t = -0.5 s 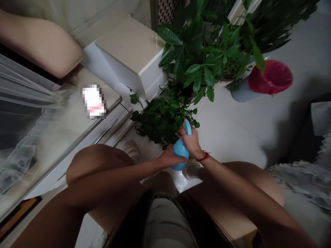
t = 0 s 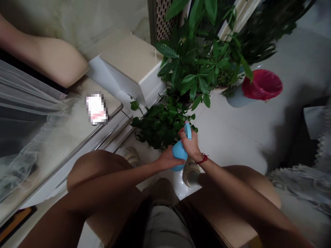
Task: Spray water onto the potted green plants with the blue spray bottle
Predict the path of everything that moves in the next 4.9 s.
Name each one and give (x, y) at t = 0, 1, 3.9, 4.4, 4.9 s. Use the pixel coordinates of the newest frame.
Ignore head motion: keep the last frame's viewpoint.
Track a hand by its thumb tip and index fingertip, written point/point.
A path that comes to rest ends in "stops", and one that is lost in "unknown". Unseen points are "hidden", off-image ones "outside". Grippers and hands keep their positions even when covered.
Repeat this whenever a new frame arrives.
blue spray bottle: (182, 149) (188, 136) (186, 142) stops
left hand: (186, 162)/(178, 150) (191, 150)/(185, 136) unknown
right hand: (180, 132)/(180, 132) (189, 118)/(189, 118) (188, 124)/(188, 125) (185, 124)/(186, 125) (185, 125)/(185, 126)

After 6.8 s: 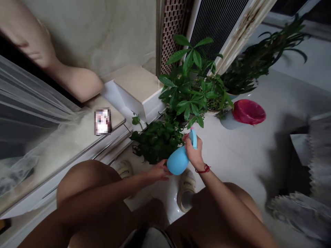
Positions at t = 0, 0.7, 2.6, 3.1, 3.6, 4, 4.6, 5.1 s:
blue spray bottle: (180, 158) (188, 145) (169, 142) (172, 148) (174, 146) (174, 143) (176, 140) (176, 140)
left hand: (170, 177)/(172, 163) (185, 161)/(181, 148) unknown
right hand: (186, 136)/(184, 139) (199, 126)/(197, 127) (167, 124)/(169, 126) (170, 130)/(171, 132) (174, 129)/(175, 131) (176, 124)/(177, 126) (178, 123)/(178, 123) (179, 125)/(179, 123)

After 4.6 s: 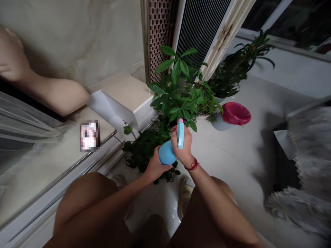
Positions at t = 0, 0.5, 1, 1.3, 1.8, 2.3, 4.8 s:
blue spray bottle: (170, 149) (171, 149) (171, 150) (171, 150) (172, 159) (168, 162) (187, 176)
left hand: (173, 166)/(162, 147) (173, 166)/(163, 146) (175, 166)/(163, 146) (175, 166)/(163, 146) (178, 178)/(167, 158) unknown
right hand: (172, 132)/(171, 132) (172, 134)/(172, 132) (172, 136)/(171, 132) (171, 135)/(171, 132) (171, 137)/(172, 139) (165, 140)/(166, 143) (192, 154)/(192, 157)

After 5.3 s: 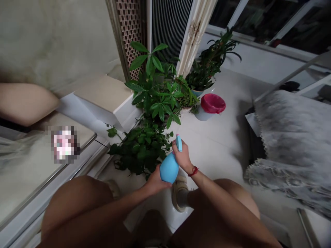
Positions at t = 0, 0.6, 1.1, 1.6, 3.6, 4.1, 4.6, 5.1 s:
blue spray bottle: (171, 164) (165, 149) (164, 147) (163, 147) (158, 145) (157, 144) (159, 141) (159, 136)
left hand: (172, 185)/(166, 165) (168, 167)/(160, 150) (166, 165)/(158, 148) (166, 165)/(156, 147) (163, 159)/(154, 142) (163, 158)/(154, 143) unknown
right hand: (172, 143)/(173, 145) (167, 127)/(168, 130) (165, 125)/(166, 128) (165, 126)/(166, 128) outside/(321, 100) (157, 153)/(159, 139) (153, 127)/(161, 122) (158, 118)/(161, 120)

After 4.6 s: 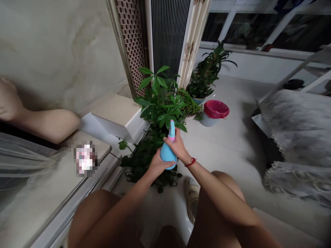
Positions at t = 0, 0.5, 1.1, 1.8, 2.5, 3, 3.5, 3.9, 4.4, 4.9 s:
blue spray bottle: (169, 149) (168, 144) (172, 142) (169, 143) (165, 146) (168, 161) (165, 158) (162, 156) (166, 159) (173, 163)
right hand: (163, 136)/(169, 131) (166, 128)/(169, 129) (173, 123)/(174, 126) (166, 126)/(168, 126) (158, 133)/(159, 130) (162, 145)/(165, 145) (158, 139)/(163, 141) (155, 139)/(160, 140) (160, 142)/(164, 144) (168, 144)/(172, 147)

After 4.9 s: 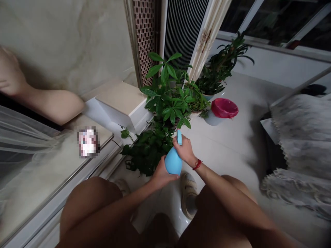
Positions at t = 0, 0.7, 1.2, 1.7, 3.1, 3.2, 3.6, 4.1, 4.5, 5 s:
blue spray bottle: (174, 158) (176, 158) (174, 157) (172, 156) (171, 155) (172, 155) (174, 157) (174, 158) (175, 155) (178, 152)
left hand: (179, 177)/(169, 157) (181, 176)/(171, 155) (180, 176)/(169, 155) (178, 175)/(168, 156) (178, 174)/(167, 154) (179, 174)/(168, 155) (180, 176)/(170, 158) (180, 177)/(170, 158) (180, 174)/(170, 154) (183, 171)/(172, 150)
right hand: (171, 138)/(175, 142) (174, 139)/(177, 142) (172, 139)/(175, 143) (168, 139)/(172, 140) (170, 135)/(173, 138) (170, 135)/(173, 138) (171, 136)/(173, 140) (173, 137)/(175, 141) (175, 134)/(177, 138) (177, 131)/(180, 135)

